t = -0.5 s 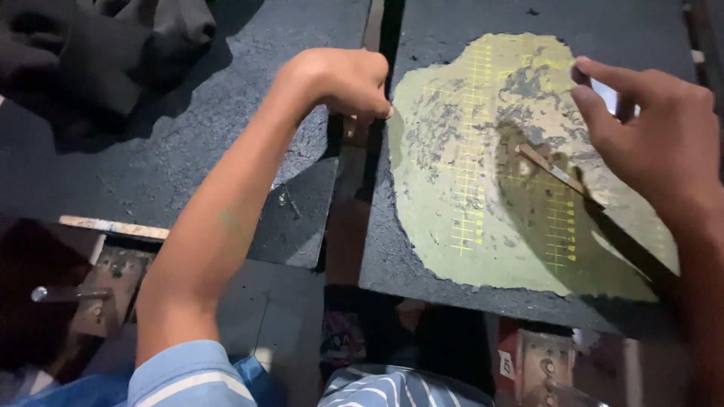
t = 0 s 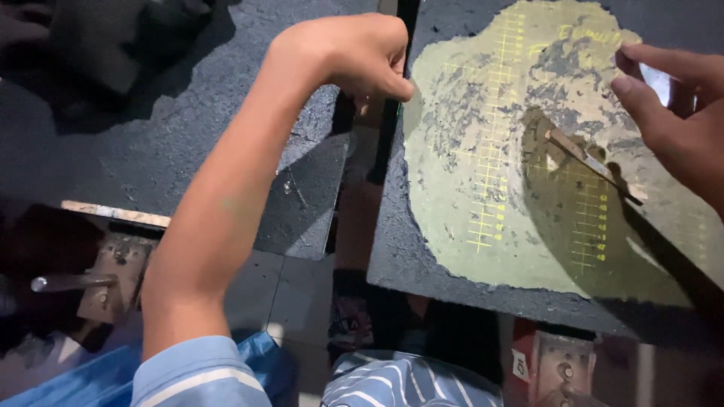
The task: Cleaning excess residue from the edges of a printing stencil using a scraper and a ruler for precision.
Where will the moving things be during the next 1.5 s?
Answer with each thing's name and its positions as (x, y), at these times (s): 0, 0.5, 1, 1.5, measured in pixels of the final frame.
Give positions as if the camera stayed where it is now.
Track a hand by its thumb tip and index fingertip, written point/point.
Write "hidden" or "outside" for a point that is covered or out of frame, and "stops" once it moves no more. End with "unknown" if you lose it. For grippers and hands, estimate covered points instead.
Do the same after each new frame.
small shiny translucent scraper: (653, 80) (656, 82) (636, 96) (634, 98)
left hand: (398, 92)/(360, 83) (420, 37)/(374, 81) (416, 99)/(373, 109) (408, 98)/(382, 110)
right hand: (617, 78)/(624, 51) (615, 78)/(624, 48) (599, 100)/(607, 65) (599, 103)/(608, 67)

